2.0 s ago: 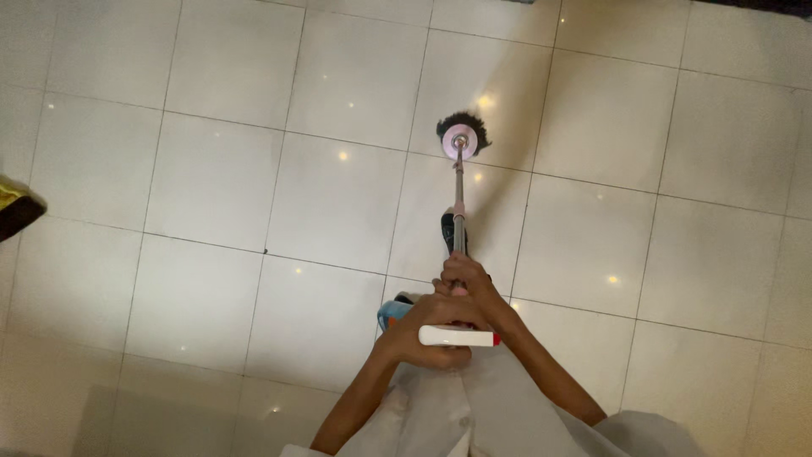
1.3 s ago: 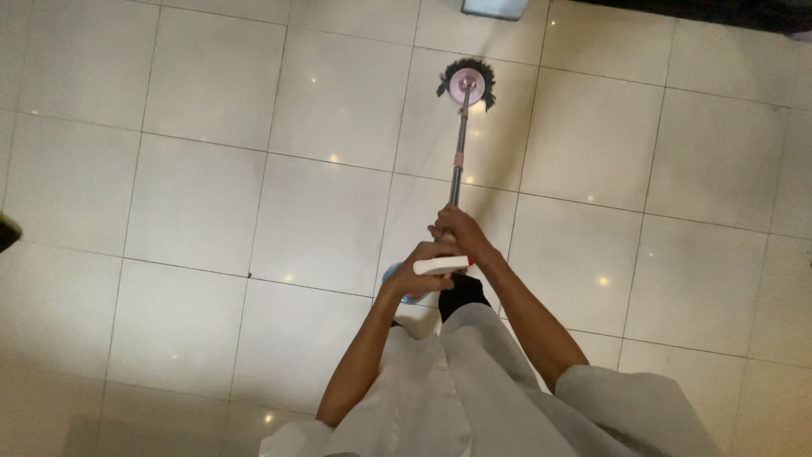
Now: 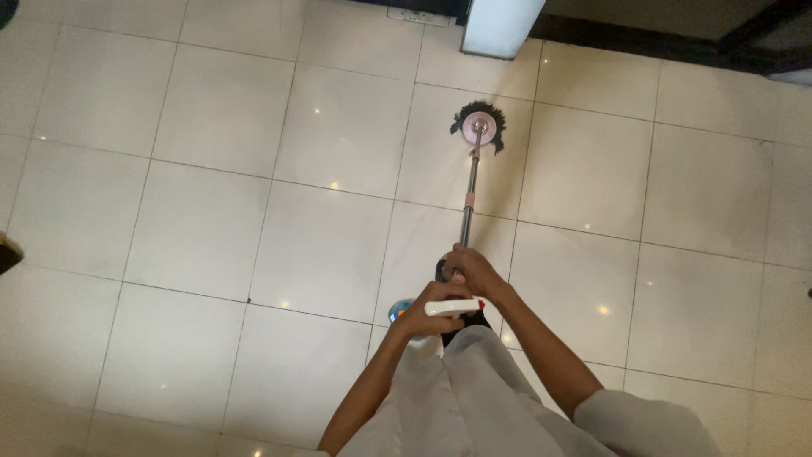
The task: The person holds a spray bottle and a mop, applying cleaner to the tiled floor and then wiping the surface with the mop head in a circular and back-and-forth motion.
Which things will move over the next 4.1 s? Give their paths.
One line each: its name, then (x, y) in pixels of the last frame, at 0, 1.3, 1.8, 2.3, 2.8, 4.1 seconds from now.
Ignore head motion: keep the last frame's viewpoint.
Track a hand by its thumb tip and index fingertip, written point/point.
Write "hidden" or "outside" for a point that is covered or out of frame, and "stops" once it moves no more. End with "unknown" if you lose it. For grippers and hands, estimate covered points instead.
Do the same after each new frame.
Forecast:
pink spin mop with metal handle: (471, 198) (478, 190) (468, 239) (458, 276) (486, 192) (493, 180)
blue spray bottle with white trigger head: (429, 311) (432, 292) (419, 359) (413, 401) (444, 296) (445, 279)
left hand: (461, 321)/(473, 307) (466, 303)/(477, 291) (457, 374)/(470, 359) (446, 419)/(465, 406) (481, 306)/(490, 292) (480, 293)/(492, 280)
right hand: (446, 283)/(453, 275) (451, 263)/(464, 258) (438, 317)/(448, 312) (430, 354)/(450, 352) (460, 264)/(473, 260) (464, 252)/(473, 249)

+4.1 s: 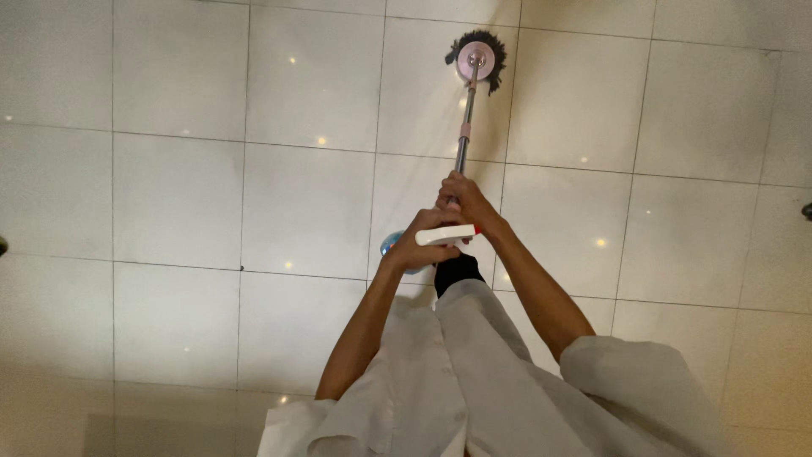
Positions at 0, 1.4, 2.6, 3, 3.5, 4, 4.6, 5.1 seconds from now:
pink spin mop with metal handle: (466, 129) (479, 126) (502, 125) (515, 127) (495, 240) (515, 156) (536, 149) (519, 234)
blue spray bottle with white trigger head: (420, 241) (442, 236) (473, 253) (493, 248) (461, 381) (487, 287) (510, 273) (498, 375)
left hand: (457, 252)/(468, 237) (479, 249)/(489, 231) (508, 264)/(504, 249) (530, 261)/(526, 247) (494, 393)/(493, 375) (522, 298)/(519, 284) (548, 283)/(544, 267) (533, 391)/(532, 374)
right hand: (443, 208)/(453, 205) (465, 182)/(472, 188) (481, 218)/(491, 213) (495, 202)/(504, 203) (471, 323)/(476, 322) (491, 226)/(499, 231) (511, 210)/(517, 213) (497, 314)/(506, 314)

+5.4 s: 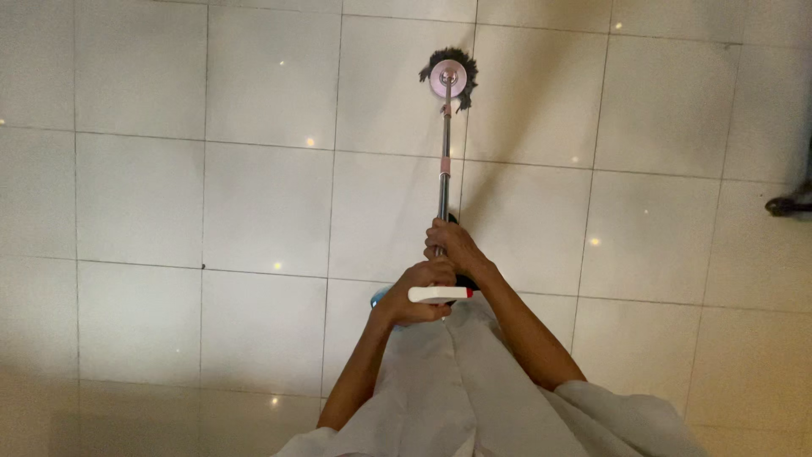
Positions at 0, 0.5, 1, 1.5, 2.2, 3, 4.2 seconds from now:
pink spin mop with metal handle: (445, 165) (469, 113) (453, 242) (465, 174) (478, 175) (474, 185) (459, 256)
blue spray bottle with white trigger head: (412, 297) (450, 239) (419, 383) (434, 305) (453, 307) (454, 316) (427, 410)
left hand: (446, 309)/(442, 296) (487, 246)/(481, 232) (454, 393)/(454, 374) (471, 317)/(471, 300) (490, 317)/(490, 301) (489, 328)/(488, 313) (465, 423)/(464, 403)
right hand: (429, 246)/(439, 251) (458, 186)/(467, 187) (435, 320)/(443, 320) (449, 254)/(458, 254) (463, 259)/(468, 256) (459, 267)/(475, 266) (441, 345)/(448, 341)

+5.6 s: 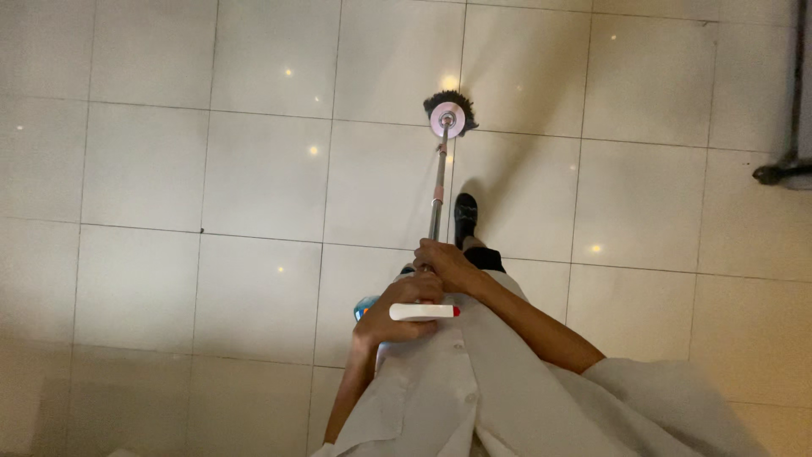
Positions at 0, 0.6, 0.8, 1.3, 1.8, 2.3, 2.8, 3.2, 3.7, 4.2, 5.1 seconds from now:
pink spin mop with metal handle: (439, 193) (476, 162) (509, 149) (597, 127) (652, 127) (676, 79) (668, 12) outside outside (733, 40) (655, 146)
blue spray bottle with white trigger head: (396, 312) (458, 287) (498, 272) (580, 235) (632, 208) (582, 120) (530, 65) (506, 33) (514, 67) (630, 101) (610, 223)
left hand: (430, 321)/(432, 307) (480, 290)/(487, 273) (516, 275)/(519, 260) (602, 242)/(611, 223) (684, 219)/(690, 196) (617, 86)/(604, 86) (581, 30)/(555, 33) (547, 1)/(526, 8) (558, 42)/(538, 42) (661, 77)/(648, 80) (672, 249)/(652, 231)
right hand: (421, 273)/(423, 268) (458, 236)/(461, 237) (488, 235)/(490, 221) (557, 200)/(560, 197) (627, 184)/(628, 186) (643, 114)/(651, 114) (634, 52)/(643, 54) (642, 19)/(663, 12) (655, 17)/(673, 15) (701, 74)/(719, 78) (595, 224)/(602, 215)

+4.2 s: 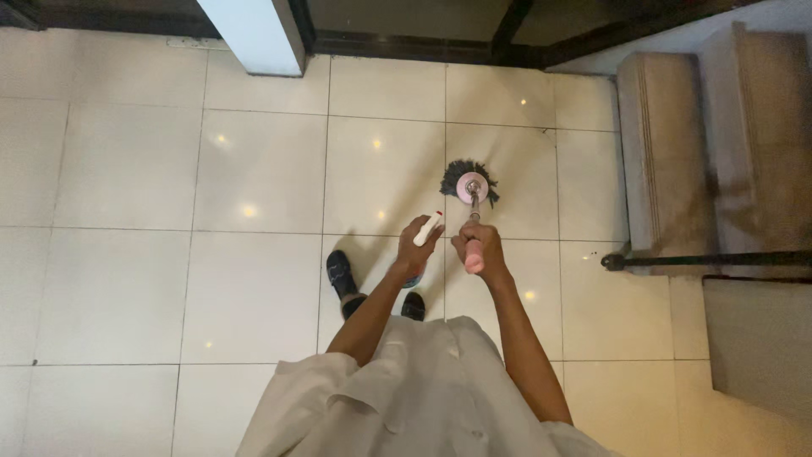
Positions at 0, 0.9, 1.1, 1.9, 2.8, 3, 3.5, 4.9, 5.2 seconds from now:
pink spin mop with metal handle: (475, 213) (405, 322) (376, 356) (434, 239) (422, 325) (414, 357) (434, 273) (423, 304) (430, 226)
blue spray bottle with white trigger head: (420, 249) (346, 420) outside (406, 351) outside outside (436, 390) (416, 450) (419, 338)
left hand: (442, 229)/(436, 227) (395, 454)/(392, 422) outside (441, 371)/(446, 343) outside/(435, 439) outside (460, 406)/(459, 390) outside/(441, 447) (447, 341)/(456, 323)
right hand: (455, 241)/(468, 247) (379, 385)/(384, 376) (356, 429)/(363, 421) (415, 314)/(429, 314) (409, 384)/(406, 375) (408, 413)/(410, 415) (441, 315)/(444, 330) (423, 374)/(428, 377) (427, 278)/(431, 281)

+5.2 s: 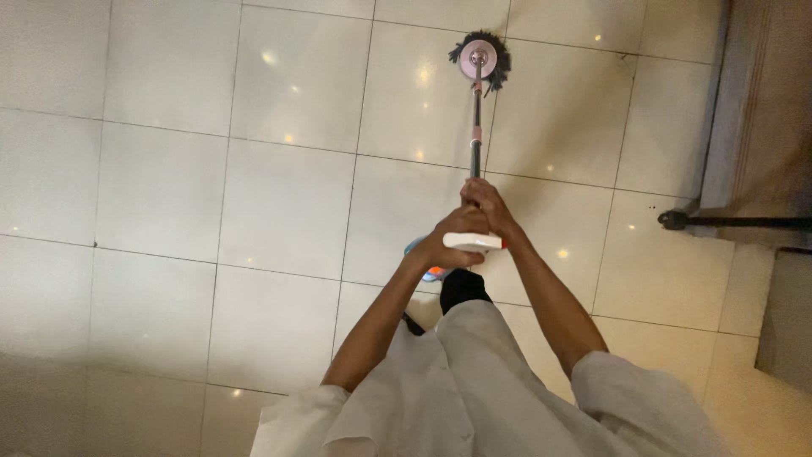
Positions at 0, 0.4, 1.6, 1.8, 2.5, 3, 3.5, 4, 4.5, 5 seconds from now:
pink spin mop with metal handle: (477, 133) (462, 178) (473, 127) (458, 169) (432, 228) (463, 125) (426, 252) (438, 223) (462, 137) (425, 268)
blue spray bottle with white trigger head: (448, 251) (430, 304) (454, 245) (424, 292) (396, 368) (438, 241) (382, 388) (412, 365) (434, 253) (387, 406)
left hand: (478, 258)/(491, 241) (460, 310)/(463, 297) (486, 245)/(486, 231) (463, 298)/(470, 282) (428, 381)/(425, 365) (473, 243)/(482, 219) (421, 405)/(420, 387) (441, 371)/(440, 356) (470, 258)/(477, 238) (427, 422)/(429, 405)
right hand: (465, 196)/(468, 200) (454, 228)/(449, 242) (473, 181)/(473, 194) (451, 220)/(451, 234) (422, 297)/(422, 304) (462, 179)/(463, 193) (417, 302)/(419, 314) (431, 278)/(435, 292) (457, 185)/(459, 201) (417, 317)/(419, 327)

